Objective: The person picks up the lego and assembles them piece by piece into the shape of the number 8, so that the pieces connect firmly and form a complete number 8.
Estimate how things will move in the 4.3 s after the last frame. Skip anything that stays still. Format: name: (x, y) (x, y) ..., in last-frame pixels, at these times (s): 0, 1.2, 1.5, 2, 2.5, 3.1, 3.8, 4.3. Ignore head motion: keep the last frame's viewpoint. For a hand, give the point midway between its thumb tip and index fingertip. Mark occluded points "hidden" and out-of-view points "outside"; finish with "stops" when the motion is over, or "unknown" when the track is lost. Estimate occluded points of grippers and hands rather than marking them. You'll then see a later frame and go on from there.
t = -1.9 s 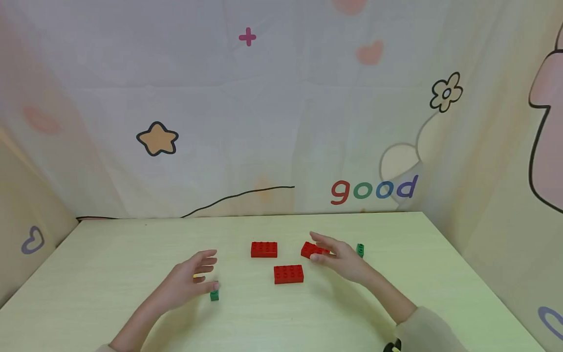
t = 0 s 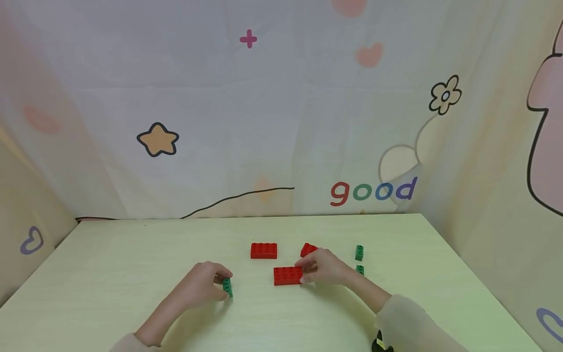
small green lego brick: (227, 286) (274, 269) stops
left hand: (237, 280) (280, 261) stops

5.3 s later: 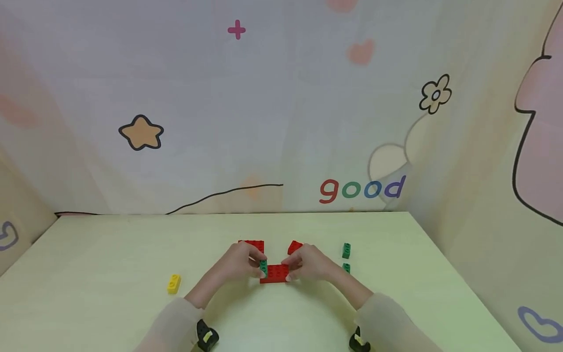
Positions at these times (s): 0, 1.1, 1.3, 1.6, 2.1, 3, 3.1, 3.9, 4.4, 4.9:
small green lego brick: (347, 268) (346, 271) (346, 271) (346, 270) (342, 270) (296, 264) (291, 265) (283, 267) stops
right hand: (287, 264) (342, 259) (343, 261) (343, 262) (339, 262) (296, 257) (292, 257) (283, 260) stops

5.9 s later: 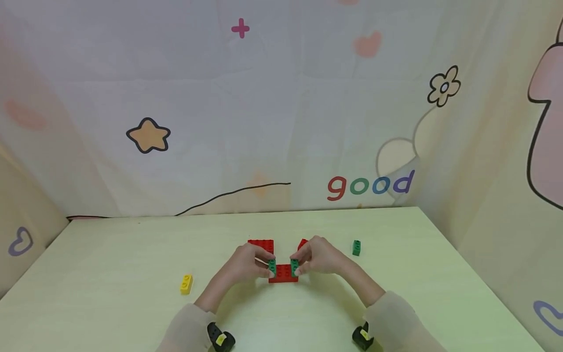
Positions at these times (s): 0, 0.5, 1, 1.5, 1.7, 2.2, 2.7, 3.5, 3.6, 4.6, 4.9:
large red lego brick: (303, 243) (303, 243) (303, 243) (312, 252) (311, 252) (312, 250) (306, 248) (284, 259) stops
right hand: (295, 260) (294, 260) (313, 243) (320, 245) (320, 246) (320, 243) (316, 241) (295, 249) stops

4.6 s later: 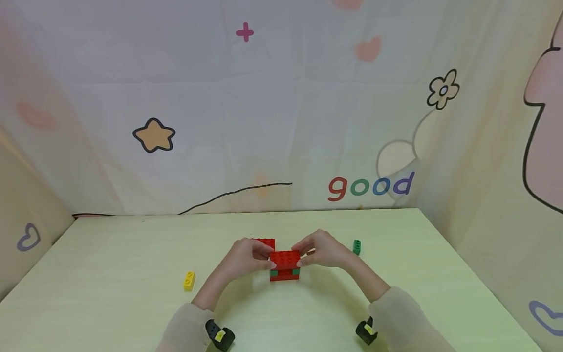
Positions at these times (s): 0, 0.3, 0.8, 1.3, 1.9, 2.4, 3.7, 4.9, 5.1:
small yellow lego brick: (189, 281) (189, 281) (189, 281) (189, 281) (189, 281) (189, 281) (200, 273) (267, 252) (273, 252)
left hand: (278, 252) (278, 254) (278, 254) (271, 255) (227, 257) (205, 261) (212, 264) (274, 247) (280, 246)

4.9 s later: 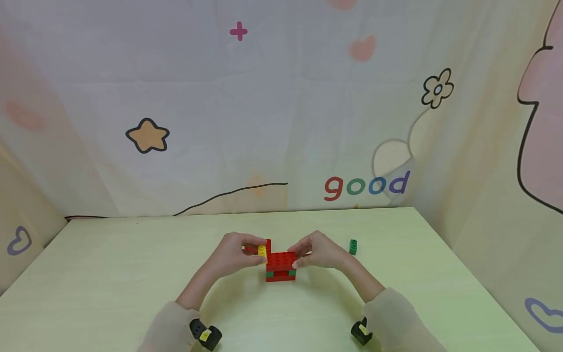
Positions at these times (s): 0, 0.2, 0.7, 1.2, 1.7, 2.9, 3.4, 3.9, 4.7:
right hand: (293, 253) (292, 252) (292, 253) (292, 253) (292, 253) (325, 235) (347, 233) (350, 240) (340, 240)

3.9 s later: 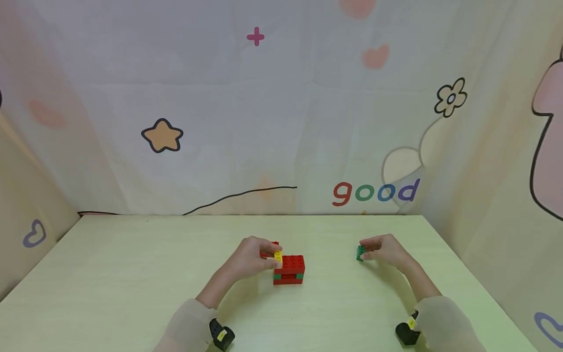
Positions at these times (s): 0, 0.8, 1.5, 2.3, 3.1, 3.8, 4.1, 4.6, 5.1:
small green lego brick: (361, 252) (350, 253) (314, 253) (302, 257) stops
left hand: (285, 252) (285, 252) (285, 252) (285, 251) (285, 251) (285, 251) (285, 250) (268, 239) (265, 241)
right hand: (358, 245) (348, 245) (315, 245) (301, 251) stops

